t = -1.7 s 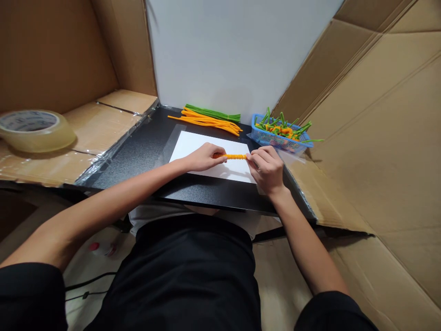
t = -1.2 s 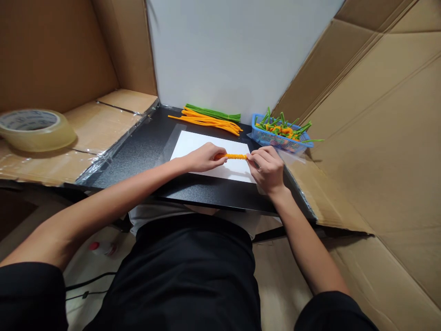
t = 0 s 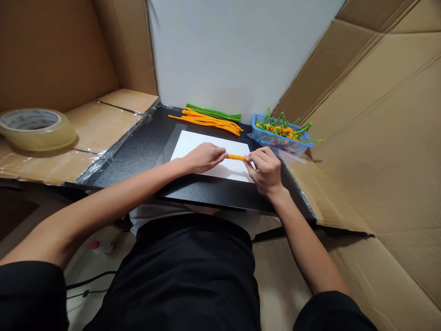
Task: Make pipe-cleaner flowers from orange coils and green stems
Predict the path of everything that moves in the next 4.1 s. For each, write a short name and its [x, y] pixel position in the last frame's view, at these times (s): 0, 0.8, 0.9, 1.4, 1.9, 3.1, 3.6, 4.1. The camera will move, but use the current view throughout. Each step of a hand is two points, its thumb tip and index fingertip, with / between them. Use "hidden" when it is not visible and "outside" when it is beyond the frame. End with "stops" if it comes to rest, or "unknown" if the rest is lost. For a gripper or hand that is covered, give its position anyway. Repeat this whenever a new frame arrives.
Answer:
orange pipe-cleaner coil: [236, 157] [230, 155] [230, 155] [229, 159] [226, 163] [224, 164] [221, 154] [218, 144]
thin wooden stick: [246, 159] [248, 160] [248, 160] [240, 163] hidden hidden [223, 161] [235, 147]
left hand: [227, 156]/[220, 163] [212, 153]/[207, 153] [212, 154]/[208, 153] [218, 158]/[214, 156] [219, 162]/[217, 163] [219, 164]/[212, 168] [221, 160]/[215, 168] [217, 149]/[216, 140]
right hand: [246, 158]/[245, 165] [245, 159]/[248, 162] [245, 160]/[246, 161] [236, 163]/[236, 161] [228, 165]/[226, 164] [225, 165]/[228, 170] [224, 163]/[226, 167] [232, 149]/[230, 155]

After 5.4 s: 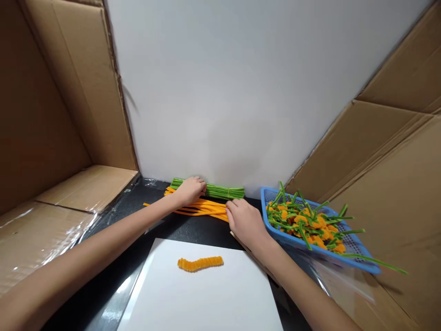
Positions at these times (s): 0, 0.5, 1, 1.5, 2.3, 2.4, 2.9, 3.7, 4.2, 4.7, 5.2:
orange pipe-cleaner coil: [201, 264] [201, 264] [201, 264] [215, 259] [226, 252] [225, 248] [223, 248] [231, 236] [237, 236] [236, 239] [231, 245]
green pipe cleaner: hidden [207, 188] [191, 130] [277, 207] [301, 247] [325, 269] [306, 248] [294, 231] [285, 232] [285, 236] [288, 251]
left hand: [203, 193]/[202, 193] [203, 186]/[206, 186] [177, 167]/[174, 169] [232, 263]/[228, 244] [236, 256]/[231, 252] [236, 255]/[231, 251] [235, 250]/[231, 248] [229, 253]/[228, 237] [222, 240]/[220, 244] [220, 245]/[218, 250] [225, 252]/[220, 254]
right hand: [229, 209]/[227, 211] [219, 199]/[217, 191] [204, 201]/[202, 193] [252, 233]/[250, 235] [242, 248]/[249, 249] [241, 249]/[245, 251] [239, 244]/[239, 246] [258, 228]/[258, 232] [254, 231]/[256, 232] [251, 234]/[254, 236] [239, 244]/[244, 247]

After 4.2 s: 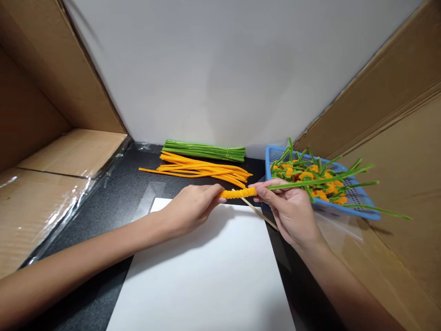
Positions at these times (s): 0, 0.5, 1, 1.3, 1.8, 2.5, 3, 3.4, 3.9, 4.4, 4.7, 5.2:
orange pipe-cleaner coil: [237, 193] [237, 195] [232, 201] [231, 200] [229, 198] [230, 197] [222, 180] [221, 202] [213, 227] [215, 229] [216, 233] [216, 201]
green pipe cleaner: [293, 186] [292, 190] [293, 203] [275, 191] [283, 196] [270, 195] [258, 181] [244, 222] [238, 232] [232, 233] [235, 237] [236, 219]
left hand: [222, 197]/[219, 201] [220, 202]/[218, 206] [225, 207]/[220, 209] [225, 205]/[218, 209] [220, 203]/[216, 208] [219, 202]/[216, 200] [205, 182]/[203, 180] [222, 178]/[225, 184] [227, 188]/[226, 199] [229, 196]/[231, 203] [231, 199]/[233, 208] [231, 198]/[224, 193]
right hand: [257, 186]/[259, 187] [254, 190]/[257, 192] [240, 200]/[244, 202] [241, 196]/[241, 196] [237, 197]/[239, 198] [241, 193]/[241, 195] [282, 172]/[283, 170] [256, 196]/[252, 174] [252, 207]/[240, 195] [240, 214]/[231, 205] [238, 216]/[230, 211] [249, 199]/[243, 194]

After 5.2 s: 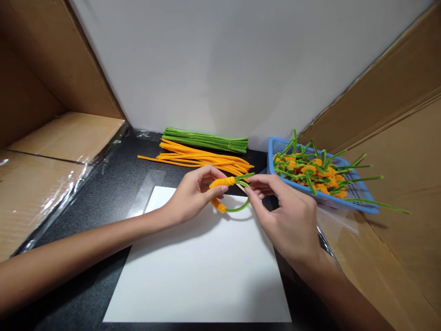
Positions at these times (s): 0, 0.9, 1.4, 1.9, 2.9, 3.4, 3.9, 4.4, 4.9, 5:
orange pipe-cleaner coil: [216, 191] [222, 193] [223, 195] [228, 186] [234, 187] [244, 166] [223, 193] [225, 196] stops
green pipe cleaner: [238, 209] [237, 206] [236, 213] [235, 204] [248, 185] [226, 155] [205, 206] [239, 203] [233, 200] [234, 198]
left hand: [233, 188]/[226, 183] [221, 192]/[227, 195] [231, 200]/[235, 191] [232, 190]/[225, 175] [224, 187]/[218, 177] [192, 140]/[173, 131] [229, 204]/[220, 207] [225, 188]/[213, 202] [210, 198]/[207, 206] [207, 194]/[205, 203]
right hand: [252, 189]/[246, 183] [252, 192]/[239, 193] [246, 193]/[241, 193] [251, 188]/[238, 180] [251, 191]/[241, 183] [277, 180]/[271, 181] [254, 196]/[250, 203] [238, 197]/[233, 205] [242, 200]/[242, 208] [243, 198]/[244, 207]

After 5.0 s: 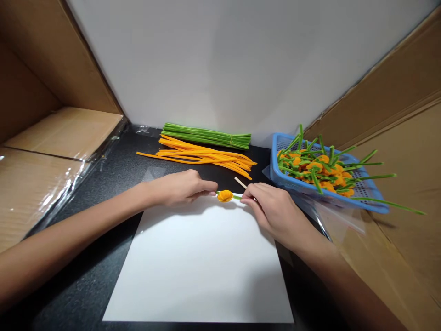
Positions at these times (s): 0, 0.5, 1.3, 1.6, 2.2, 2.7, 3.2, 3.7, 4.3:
orange pipe-cleaner coil: [225, 196] [226, 193] [234, 205] [228, 190] [235, 204] [235, 207] [232, 204] [237, 192] [233, 196]
green pipe cleaner: [236, 196] [235, 197] [185, 185] [249, 188] [255, 184] [256, 187] [229, 180] [223, 172] [221, 186]
left hand: [208, 192]/[205, 201] [224, 195]/[222, 192] [223, 215]/[229, 210] [219, 195]/[220, 196] [227, 207]/[239, 206] [226, 209]/[236, 212] [226, 205]/[230, 205] [226, 197]/[230, 194] [225, 192]/[232, 187]
right hand: [246, 197]/[246, 206] [241, 201]/[241, 207] [236, 217]/[238, 213] [237, 208]/[242, 211] [239, 194]/[236, 193] [241, 196]/[238, 196] [235, 198]/[234, 189] [235, 195]/[246, 183] [230, 201]/[237, 185]

